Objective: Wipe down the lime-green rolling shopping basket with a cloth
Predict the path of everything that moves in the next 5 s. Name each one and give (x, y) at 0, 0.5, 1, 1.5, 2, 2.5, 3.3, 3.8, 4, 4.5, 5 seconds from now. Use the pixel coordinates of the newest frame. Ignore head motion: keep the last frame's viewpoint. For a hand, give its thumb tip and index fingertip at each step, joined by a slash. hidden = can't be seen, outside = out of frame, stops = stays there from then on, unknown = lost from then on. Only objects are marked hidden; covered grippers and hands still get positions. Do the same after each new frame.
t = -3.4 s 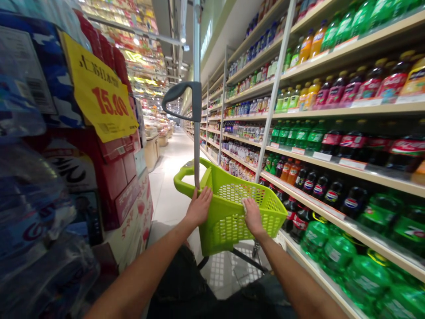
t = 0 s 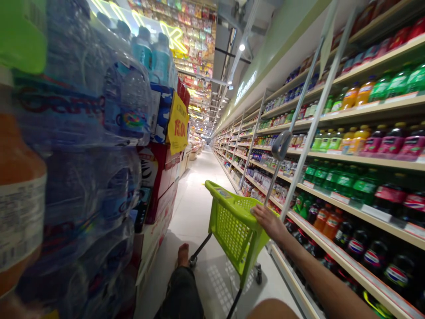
lime-green rolling shopping basket: (236, 226) (236, 228) (251, 236) (261, 248) (266, 247) (255, 240) (252, 236) stops
small whitish cloth: hidden hidden hidden (305, 248) (282, 230) (264, 216) (265, 213) (276, 214) (271, 212) (270, 217) (259, 219)
right hand: (264, 209)/(254, 205) (253, 216)/(244, 210) (260, 227)/(254, 214) (308, 252)/(302, 235) (300, 245)/(292, 227) (283, 235)/(274, 219) (278, 233)/(269, 218) (276, 228)/(270, 214) (276, 228)/(270, 211) (278, 234)/(274, 214) (278, 225)/(276, 217)

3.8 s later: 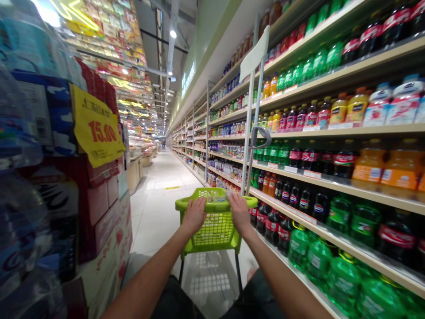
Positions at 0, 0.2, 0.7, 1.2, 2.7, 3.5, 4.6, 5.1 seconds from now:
small whitish cloth: (228, 195) (225, 195) (225, 199) (216, 205) (194, 201) (213, 198) (195, 197) (197, 198)
left hand: (205, 212)/(208, 199) (204, 211)/(207, 199) (218, 203)/(223, 197) (207, 206)/(214, 202) (190, 209)/(198, 200) (211, 199)/(215, 194) (201, 199)/(204, 194) (199, 200)/(203, 195)
right hand: (231, 207)/(224, 197) (231, 206)/(224, 194) (233, 211)/(228, 195) (232, 203)/(230, 197) (239, 206)/(236, 203) (225, 208)/(225, 200) (227, 209)/(228, 197) (224, 210)/(224, 199)

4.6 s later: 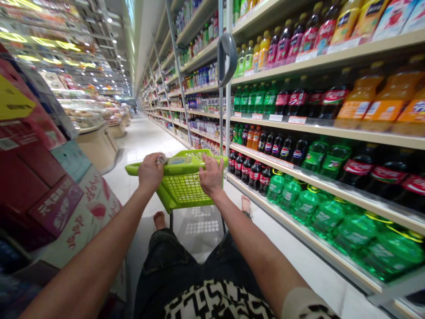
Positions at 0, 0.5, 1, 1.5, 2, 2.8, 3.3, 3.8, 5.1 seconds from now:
small whitish cloth: (161, 160) (163, 161) (182, 163) (182, 163) (179, 157) (190, 161) (189, 161) (189, 162) (184, 158)
left hand: (168, 161)/(172, 156) (166, 164)/(171, 157) (176, 167)/(182, 160) (173, 168)/(181, 161) (180, 168)/(174, 149) (176, 170)/(173, 160) (176, 171)/(174, 160) (177, 172)/(176, 160) (177, 169)/(173, 162)
right hand: (201, 168)/(202, 155) (198, 169)/(197, 157) (198, 169)/(198, 157) (200, 171)/(198, 160) (181, 168)/(178, 155) (200, 170)/(192, 162) (200, 168)/(190, 164) (202, 166)/(192, 160) (197, 167)/(185, 161)

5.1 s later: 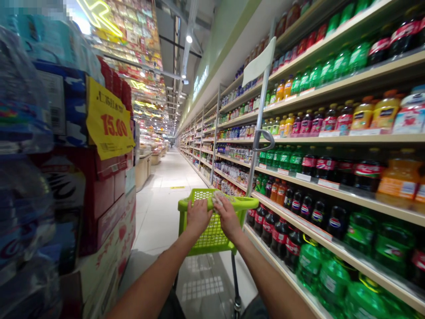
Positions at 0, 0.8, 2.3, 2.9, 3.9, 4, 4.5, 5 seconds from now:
lime-green rolling shopping basket: (212, 222) (214, 221) (212, 232) (214, 232) (215, 233) (216, 231) (222, 233) (223, 232)
small whitish cloth: (217, 199) (232, 196) (250, 204) (254, 216) (239, 215) (226, 218) (211, 227) (196, 235)
left hand: (210, 209)/(207, 201) (211, 210)/(206, 206) (214, 232)/(220, 214) (214, 240)/(221, 219) (203, 240)/(210, 222) (203, 240)/(209, 222) (192, 245)/(199, 225) (179, 252)/(180, 231)
right hand: (227, 210)/(218, 203) (236, 208)/(228, 200) (249, 215)/(242, 211) (260, 234)/(252, 223) (241, 221)/(234, 216) (229, 225)/(223, 222) (217, 228)/(211, 226) (201, 234)/(194, 232)

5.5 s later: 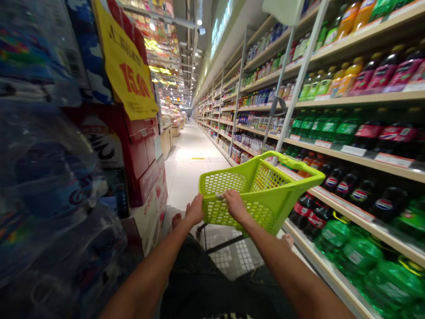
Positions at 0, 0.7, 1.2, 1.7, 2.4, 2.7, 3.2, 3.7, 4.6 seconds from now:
small whitish cloth: (222, 196) (215, 205) (229, 212) (242, 211) (245, 209) (251, 186) (253, 191) (261, 207) (267, 200)
left hand: (201, 211)/(204, 196) (202, 212)/(208, 196) (210, 210)/(216, 194) (225, 208)/(231, 192) unknown
right hand: (226, 199)/(221, 198) (214, 217)/(209, 212) (228, 218)/(222, 214) (243, 215)/(237, 211) (245, 213)/(246, 201) (253, 194)/(246, 188) (259, 205)/(251, 199) (268, 209)/(259, 201) (268, 202)/(263, 198)

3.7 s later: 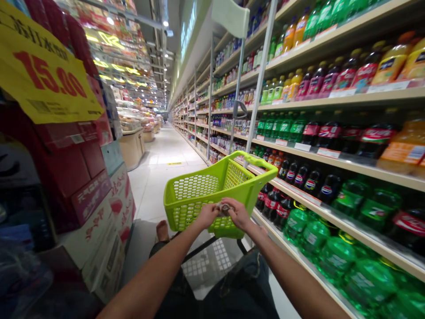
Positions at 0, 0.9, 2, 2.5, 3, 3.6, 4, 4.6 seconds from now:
small whitish cloth: (224, 209) (230, 201) (245, 201) (232, 206) (220, 209) (184, 197) (175, 217) (194, 195)
left hand: (219, 212)/(221, 209) (226, 201)/(229, 199) (200, 215)/(205, 196) (197, 219)/(203, 198) (187, 217)/(192, 199) (165, 222)/(167, 203) (162, 224)/(165, 204) (166, 223)/(167, 202)
right hand: (230, 210)/(221, 203) (230, 203)/(227, 199) (255, 200)/(246, 191) (237, 209)/(228, 201) (222, 211)/(214, 205) (188, 207)/(181, 200) (177, 222)/(171, 216) (194, 211)/(187, 204)

